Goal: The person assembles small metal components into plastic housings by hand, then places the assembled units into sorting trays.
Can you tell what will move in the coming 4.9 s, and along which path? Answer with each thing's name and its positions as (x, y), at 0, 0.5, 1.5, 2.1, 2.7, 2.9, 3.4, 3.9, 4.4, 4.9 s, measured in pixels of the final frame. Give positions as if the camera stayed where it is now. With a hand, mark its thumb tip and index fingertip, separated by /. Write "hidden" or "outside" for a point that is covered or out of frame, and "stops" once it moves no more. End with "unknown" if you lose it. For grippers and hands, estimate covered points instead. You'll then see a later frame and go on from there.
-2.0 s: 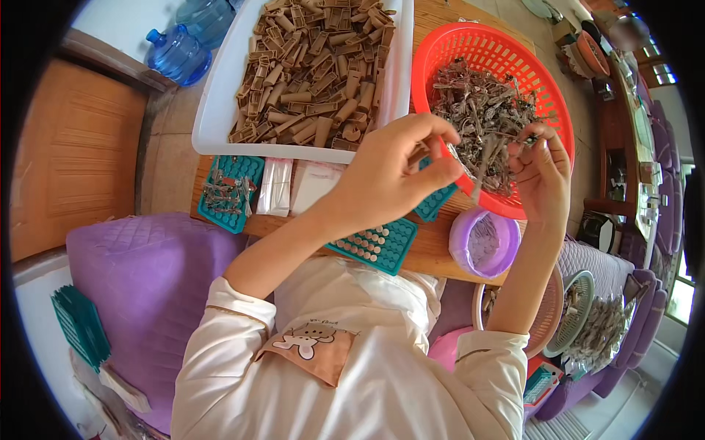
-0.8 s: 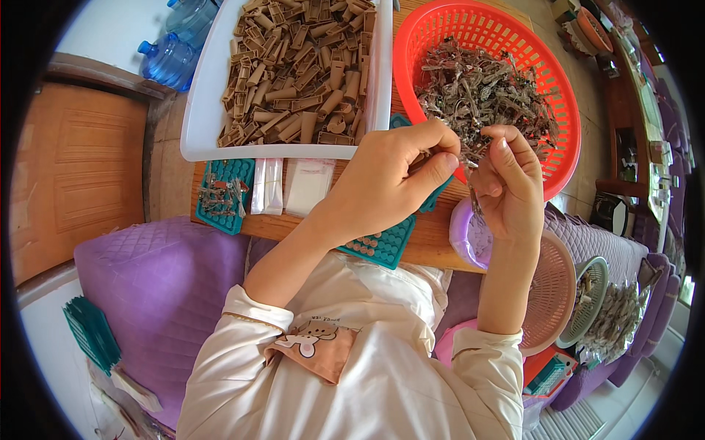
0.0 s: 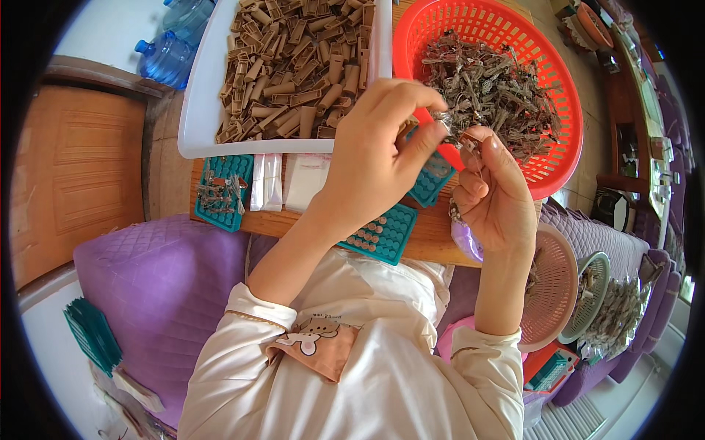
brown plastic housing half: hidden hidden (396, 162) (399, 166) (401, 179) (402, 183) (403, 193) (408, 203) hidden hidden
metal component with wrapped wire: (456, 133) (455, 141) (452, 167) (461, 158) (457, 161) (462, 164) (450, 160) (449, 161) (444, 176) (446, 180)
left hand: (437, 124)/(435, 113) (449, 189)/(446, 177) (433, 175)/(435, 150) (448, 183)/(433, 177) (439, 174)/(440, 155) (443, 167)/(441, 156) (431, 155)/(441, 168) (429, 162)/(441, 187) (362, 146)/(435, 129) (448, 192)/(437, 163)
right hand: (493, 140)/(477, 132) (479, 155)/(467, 145) (472, 184)/(463, 176) (480, 185)/(484, 172) (477, 186)/(479, 175) (485, 181)/(480, 169) (462, 184)/(468, 169) (459, 177)/(466, 165) (476, 185)/(479, 175) (488, 194)/(486, 182)

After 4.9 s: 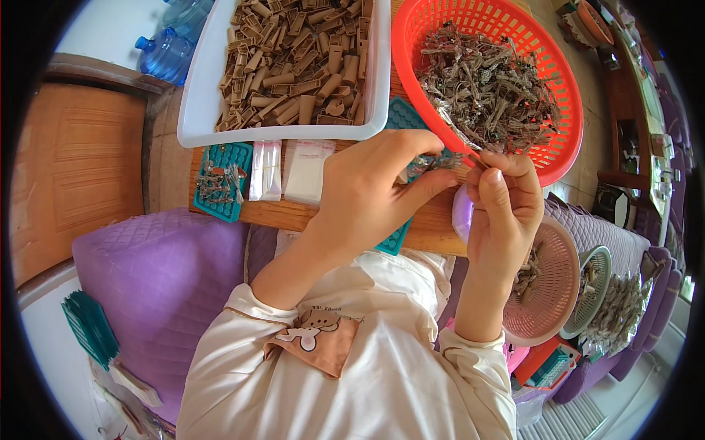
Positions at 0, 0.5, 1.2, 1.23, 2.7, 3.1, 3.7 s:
brown plastic housing half: hidden hidden (394, 177) (393, 176) (413, 187) (392, 219) (365, 210)
metal component with wrapped wire: (446, 162) (451, 157) (417, 177) (418, 174) (453, 209) (437, 231) (420, 225)
left hand: (448, 175)/(436, 144) (432, 152)/(443, 165) (411, 142)/(429, 140) (410, 137)/(427, 136) (456, 185)/(462, 184) (442, 260)/(438, 210) (409, 254)/(416, 206)
right hand: (489, 175)/(487, 164) (463, 172)/(471, 157) (488, 162)/(492, 155) (498, 160)/(499, 153) (466, 210)/(467, 194) (435, 226)/(446, 216) (425, 235)/(437, 231)

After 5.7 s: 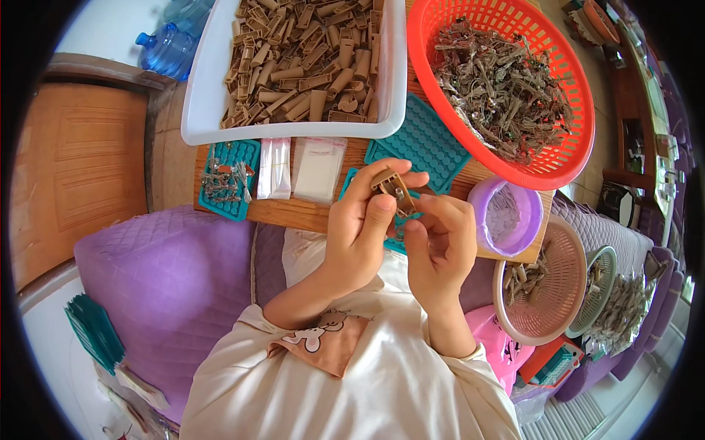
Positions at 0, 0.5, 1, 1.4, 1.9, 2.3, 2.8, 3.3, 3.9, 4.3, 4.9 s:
brown plastic housing half: (393, 192) (388, 192) (379, 183) (390, 185) (350, 210) (370, 229) (359, 236) (366, 236) (333, 226) (333, 227) (365, 245)
metal component with wrapped wire: (399, 198) (391, 193) (381, 182) (391, 190) (351, 206) (369, 223) (358, 228) (347, 224) (334, 219) (334, 220) hidden
silver button battery: hidden hidden hidden hidden hidden (386, 224) (359, 233) hidden hidden hidden hidden
silver button battery: hidden hidden hidden hidden hidden hidden hidden (372, 229) (333, 222) (333, 223) hidden
silver button battery: hidden hidden hidden hidden hidden hidden hidden hidden hidden (394, 223) (371, 241)
left hand: (389, 195)/(402, 167) (390, 196)/(389, 157) (366, 173)/(382, 150) (395, 197)/(400, 170) (345, 203)/(356, 181) (370, 230)/(379, 208) (359, 230)/(371, 220) (370, 238)/(381, 224) (331, 220)/(345, 209) (333, 222)/(345, 211) (364, 250)/(373, 228)
right hand: (412, 221)/(413, 204) (419, 217)/(438, 193) (408, 208)/(419, 167) (393, 193)/(393, 155) (405, 210)/(407, 192) (395, 227)/(400, 216) (399, 223)/(400, 212) (388, 243)/(385, 236) (393, 232)/(399, 214) (403, 230)/(403, 213) (379, 243)/(389, 240)

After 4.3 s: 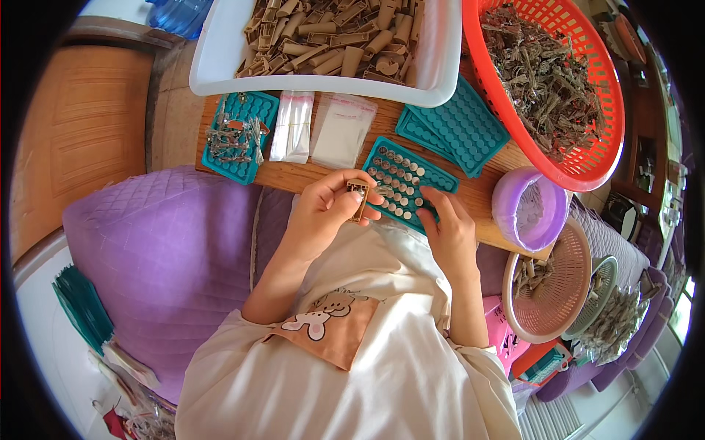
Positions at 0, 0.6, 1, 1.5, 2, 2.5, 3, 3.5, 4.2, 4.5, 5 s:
brown plastic housing half: (357, 199) (392, 223) (399, 235) (385, 196) (354, 163) (395, 141) (447, 160) (445, 174) (405, 157) (421, 172) (421, 176)
brown plastic housing cover half: hidden hidden hidden hidden hidden (459, 151) (460, 164) (457, 176) (415, 159) (430, 175) (430, 178)
metal component with wrapped wire: (358, 191) hidden hidden hidden (377, 142) (398, 98) (439, 110) (470, 151) (454, 157) (463, 175) (461, 180)
silver button battery: (419, 201) (401, 219) (389, 202) (372, 179) (353, 153) (396, 132) hidden hidden hidden hidden hidden
left hand: (357, 194)/(371, 182) (391, 228)/(402, 205) (403, 246)/(409, 223) (388, 207)/(402, 196) (358, 160)/(365, 134) (380, 139)/(390, 93) (453, 185)/(453, 132) (451, 187)/(466, 166) (379, 130)/(426, 136) (398, 140)/(444, 156) (400, 140)/(449, 160)
right hand: (427, 209)/(430, 192) (408, 222)/(422, 221) (417, 234)/(420, 221) (362, 40)/(356, 26) (378, 11)/outside (455, 176)/(465, 134) (445, 192)/(462, 166) (407, 202)/(423, 171) (523, 208)/(528, 204) (527, 203)/(531, 197) (544, 208)/(543, 199)

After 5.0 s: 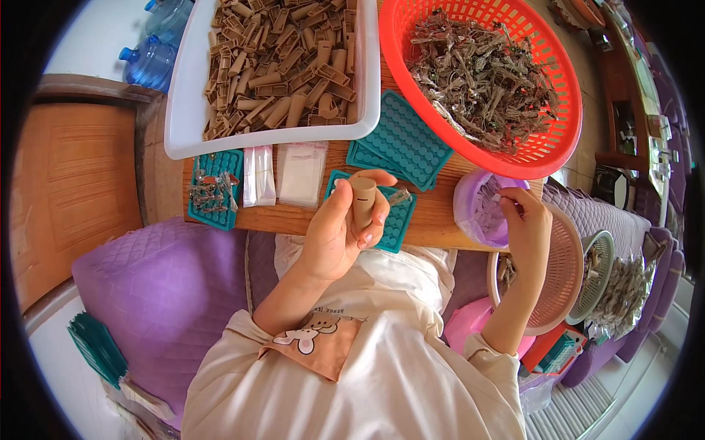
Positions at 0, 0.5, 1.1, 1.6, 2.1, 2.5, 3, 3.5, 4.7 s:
brown plastic housing half: (360, 202) (391, 208) (403, 219) (403, 223) (411, 232) (411, 231) (409, 230) (447, 249) hidden
brown plastic housing cover half: (369, 202) (399, 207) (410, 218) (410, 223) (417, 233) (418, 231) (419, 230) (454, 251) hidden
metal component with wrapped wire: (399, 198) (410, 210) (423, 224) hidden hidden hidden hidden (428, 214) hidden
small clear plastic tab: (501, 199) (513, 204) (458, 190) (414, 203) (424, 219) hidden hidden hidden hidden
left hand: (334, 175)/(387, 182) (369, 189)/(398, 177) (386, 192)/(420, 197) (387, 200)/(419, 198) (400, 211)/(426, 205) (402, 208)/(427, 197) (421, 247)/(415, 211) (429, 268)/(447, 285) (272, 88)/(284, 67)
right hand: (507, 203)/(505, 195) (522, 203)/(516, 195) (469, 189)/(470, 186) (422, 201)/(426, 202) (428, 221)/(434, 218) (428, 207)/(432, 210) (484, 213)/(462, 220) (480, 241)/(433, 236) (483, 95)/(485, 89)

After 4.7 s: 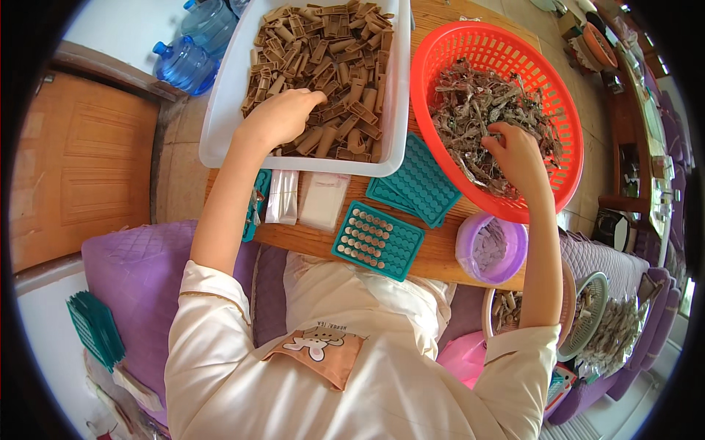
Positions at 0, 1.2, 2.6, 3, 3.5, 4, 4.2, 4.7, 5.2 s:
brown plastic housing half: hidden hidden (370, 224) (384, 257) (369, 245) (375, 243) (380, 245) (371, 237) (368, 231)
metal component with wrapped wire: hidden (514, 178) (415, 245) (393, 267) (372, 252) (377, 248) (384, 250) (373, 238) (368, 232)
left hand: (304, 116)/(316, 98) (380, 140)/(387, 131) (375, 232)/(389, 205) (394, 292)/(391, 234) (378, 277)/(378, 227) (364, 245)/(390, 221) (372, 250)/(390, 223) (371, 246)/(370, 212) (367, 238)/(371, 210)
right hand: (491, 143)/(494, 137) (564, 179)/(566, 171) (412, 256)/(427, 244) (400, 277)/(407, 271) (388, 270)/(382, 257) (387, 267)/(384, 255) (395, 262)/(400, 253) (391, 260)/(406, 233) (381, 248)/(387, 211)

